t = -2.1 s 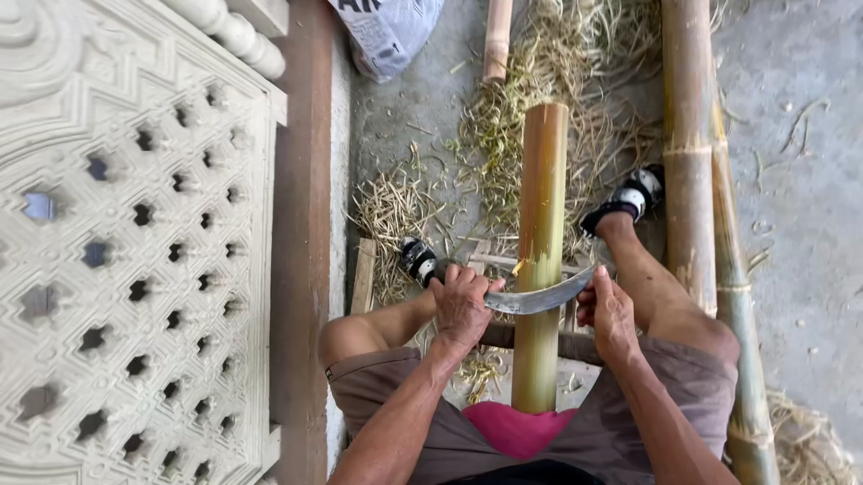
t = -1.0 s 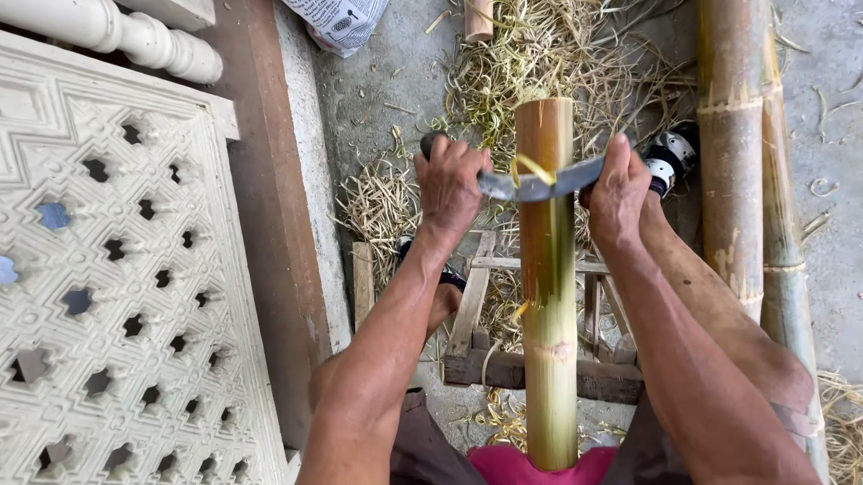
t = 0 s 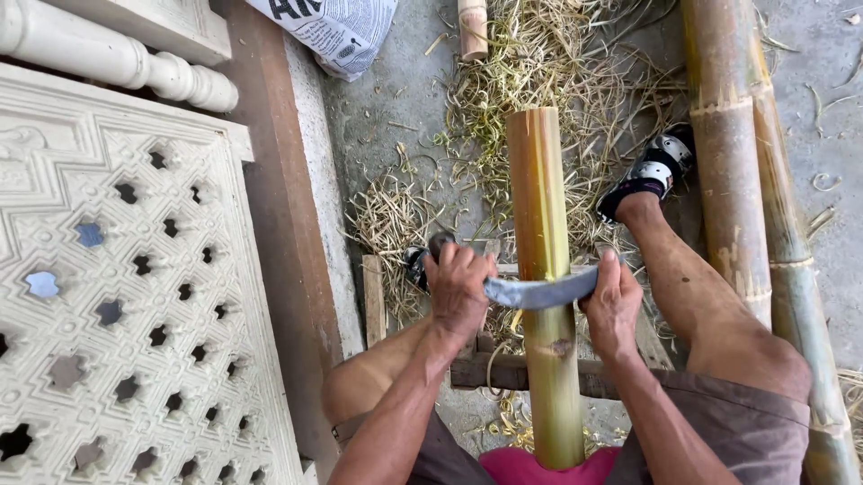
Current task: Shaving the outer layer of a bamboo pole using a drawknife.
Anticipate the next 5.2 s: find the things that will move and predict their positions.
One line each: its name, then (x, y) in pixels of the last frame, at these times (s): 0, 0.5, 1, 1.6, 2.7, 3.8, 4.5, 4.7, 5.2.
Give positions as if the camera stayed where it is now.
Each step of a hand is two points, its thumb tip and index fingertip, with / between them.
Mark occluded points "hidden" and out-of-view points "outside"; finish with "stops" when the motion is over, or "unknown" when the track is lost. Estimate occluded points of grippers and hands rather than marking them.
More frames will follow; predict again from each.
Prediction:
curved drawknife: (523, 294) (507, 161) (511, 229) (513, 249) (521, 336) (525, 146) (519, 271) (517, 218) (516, 76)
left hand: (498, 260)/(485, 275) (485, 132)/(473, 147) (488, 202)/(482, 213) (493, 217)/(481, 230) (502, 299)/(488, 314) (501, 117)/(491, 128) (502, 242)/(489, 252) (496, 184)/(483, 196) (496, 52)/(484, 72)
right hand: (616, 252)/(595, 280) (607, 109)/(589, 138) (610, 180)/(585, 208) (610, 204)/(588, 236) (610, 303)/(590, 325) (615, 106)/(590, 126) (614, 234)/(586, 261) (608, 182)/(583, 209) (606, 50)/(588, 67)

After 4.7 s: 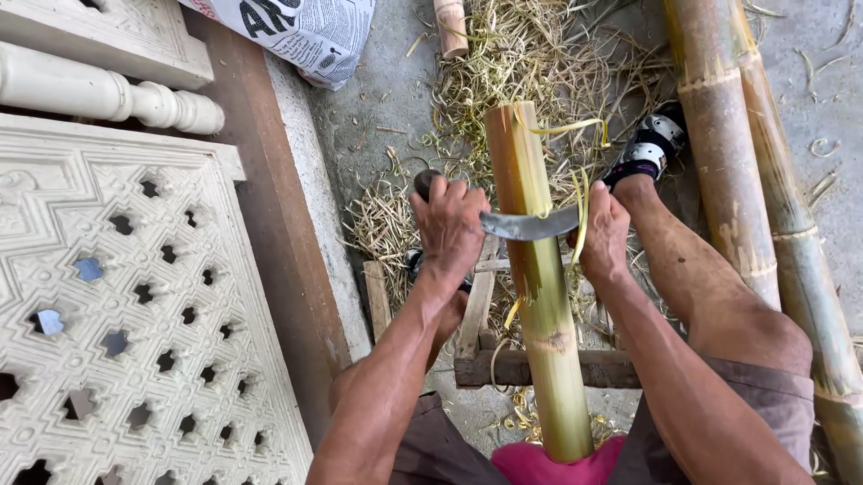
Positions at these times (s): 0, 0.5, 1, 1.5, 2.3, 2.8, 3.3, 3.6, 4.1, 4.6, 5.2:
curved drawknife: (514, 226) (502, 82) (537, 319) (516, 209) (512, 125) (522, 243) (529, 278) (514, 201) (495, 84) (532, 307) (505, 211)
left hand: (489, 195)/(478, 208) (478, 61)/(468, 82) (518, 285)/(506, 295) (491, 180)/(480, 193) (482, 93)/(472, 106) (495, 217)/(489, 228) (502, 261)/(497, 272) (480, 179)/(479, 193) (468, 71)/(459, 84) (498, 279)/(494, 296) (474, 190)/(471, 206)
right hand: (603, 183)/(581, 211) (592, 45)/(575, 64) (624, 283)/(602, 306) (610, 164)/(590, 196) (602, 73)/(580, 94) (611, 186)/(591, 219) (609, 221)/(597, 253) (604, 137)/(591, 172) (583, 9)/(572, 36) (607, 244)/(600, 271) (581, 129)/(579, 167)

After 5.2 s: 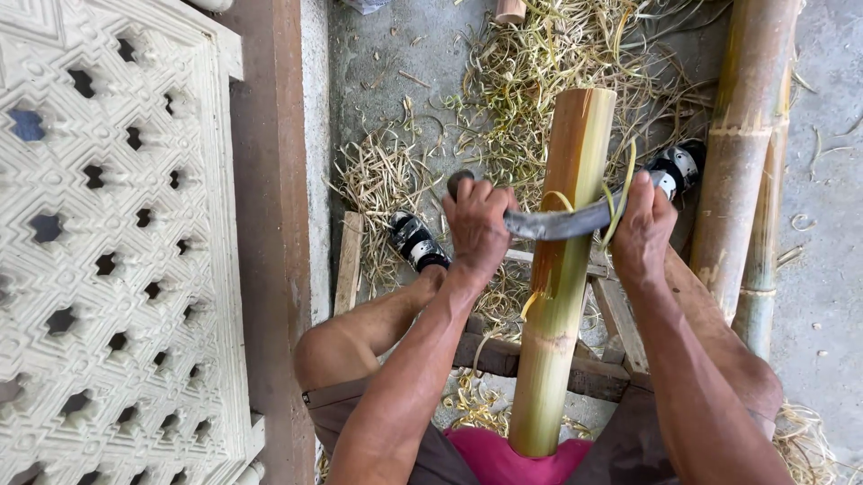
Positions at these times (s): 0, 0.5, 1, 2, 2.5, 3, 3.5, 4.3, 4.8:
curved drawknife: (542, 225) (560, 99) (539, 340) (547, 232) (528, 305) (548, 139) (533, 289) (530, 227) (548, 122)
left hand: (519, 194)/(509, 208) (529, 83)/(527, 94) (515, 300)/(501, 316) (523, 203)/(513, 212) (500, 272)/(488, 289) (520, 116)/(515, 129) (506, 264)/(494, 275) (501, 196)/(492, 209) (521, 97)/(512, 111)
right hand: (651, 173)/(629, 207) (677, 37)/(657, 72) (631, 310)/(607, 329) (657, 174)/(630, 200) (616, 261)/(606, 289) (667, 64)/(641, 94) (621, 249)/(609, 258) (629, 171)/(613, 204) (663, 37)/(645, 82)

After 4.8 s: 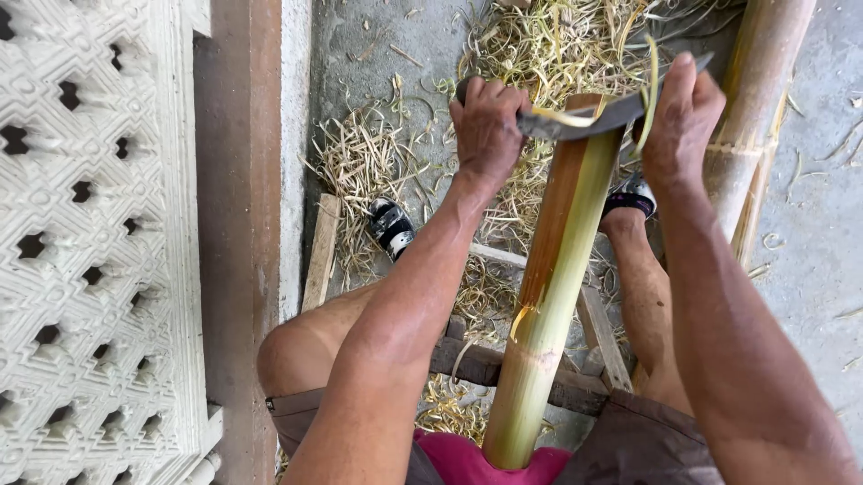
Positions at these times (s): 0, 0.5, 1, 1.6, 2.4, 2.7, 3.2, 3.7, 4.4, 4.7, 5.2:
curved drawknife: (561, 127) (535, 282) (543, 254) (525, 89) (420, 314) (414, 324) (424, 324) (422, 296) (439, 425) (541, 477) (561, 364)
short partly shaved bamboo pole: (550, 282) (550, 282) (550, 282) (550, 282) (575, 282) (569, 300) (569, 300) (563, 278) (566, 312) (578, 285) (576, 294)
left hand: (536, 97)/(523, 110) (507, 251)/(499, 260) (516, 220)/(506, 233) (496, 122)/(477, 143) (386, 324)/(376, 325) (384, 331)/(375, 327) (387, 333)/(380, 327) (390, 318)/(377, 310) (409, 428)/(392, 431) (508, 457)/(483, 461) (545, 363)/(524, 365)
right hand: (695, 51)/(667, 96) (642, 241)/(608, 242) (655, 223)/(623, 239) (696, 131)/(676, 158) (533, 342)/(609, 315) (525, 359)/(593, 331) (520, 346)/(574, 342) (529, 345)/(589, 330) (524, 377)/(583, 349) (542, 357)/(549, 342) (652, 346)/(622, 351)

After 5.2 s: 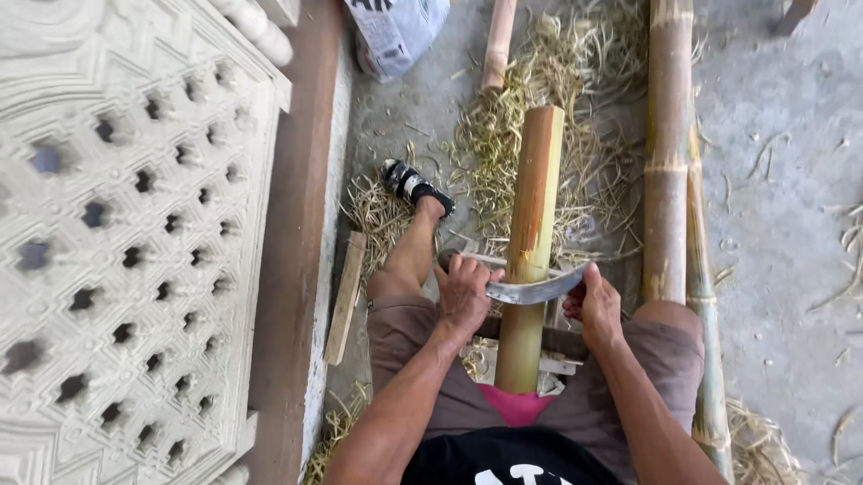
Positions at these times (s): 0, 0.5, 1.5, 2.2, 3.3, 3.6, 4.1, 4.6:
curved drawknife: (522, 292) (524, 262) (530, 108) (522, 278) (532, 169) (534, 97) (528, 282) (531, 223)
left hand: (501, 272)/(486, 282) (501, 233)/(489, 245) (500, 95)/(497, 101) (498, 248)/(487, 259) (508, 142)/(499, 151) (507, 78)/(504, 90) (506, 244)/(497, 256) (512, 190)/(502, 203)
right hand: (596, 275)/(577, 290) (594, 231)/(578, 256) (607, 67)/(589, 91) (592, 252)/(576, 276) (605, 137)/(589, 159) (605, 74)/(594, 92) (600, 259)/(578, 277) (602, 208)/(584, 227)

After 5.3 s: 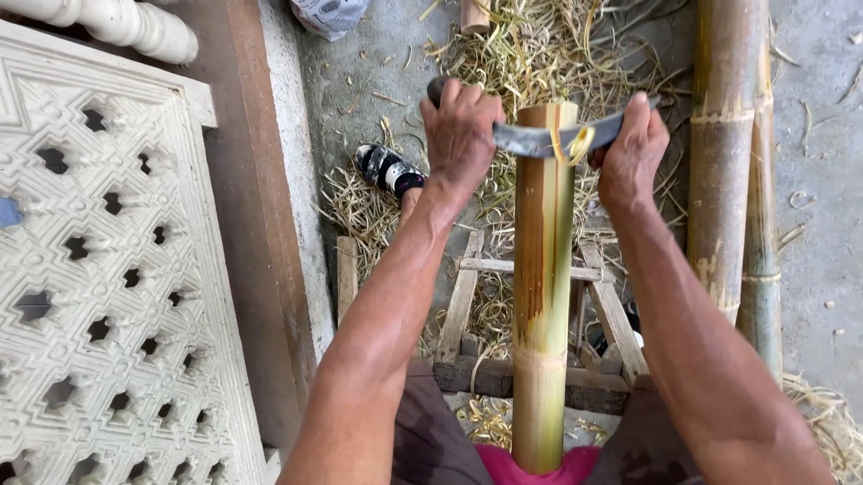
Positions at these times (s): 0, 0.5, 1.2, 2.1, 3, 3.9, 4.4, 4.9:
curved drawknife: (534, 141) (535, 271) (541, 237) (539, 234) (528, 363) (548, 239) (549, 108) (542, 318)
left hand: (507, 105)/(494, 121) (509, 238)/(497, 250) (512, 202)/(501, 215) (512, 199)/(504, 205) (510, 344)/(504, 351) (522, 198)/(508, 209) (524, 70)/(510, 90) (504, 288)/(499, 302)
right hand: (649, 93)/(624, 119) (632, 233)/(604, 257) (638, 203)/(613, 226) (642, 199)/(613, 226) (612, 333)/(589, 351) (647, 212)/(618, 234) (661, 70)/(631, 97) (641, 273)/(615, 294)

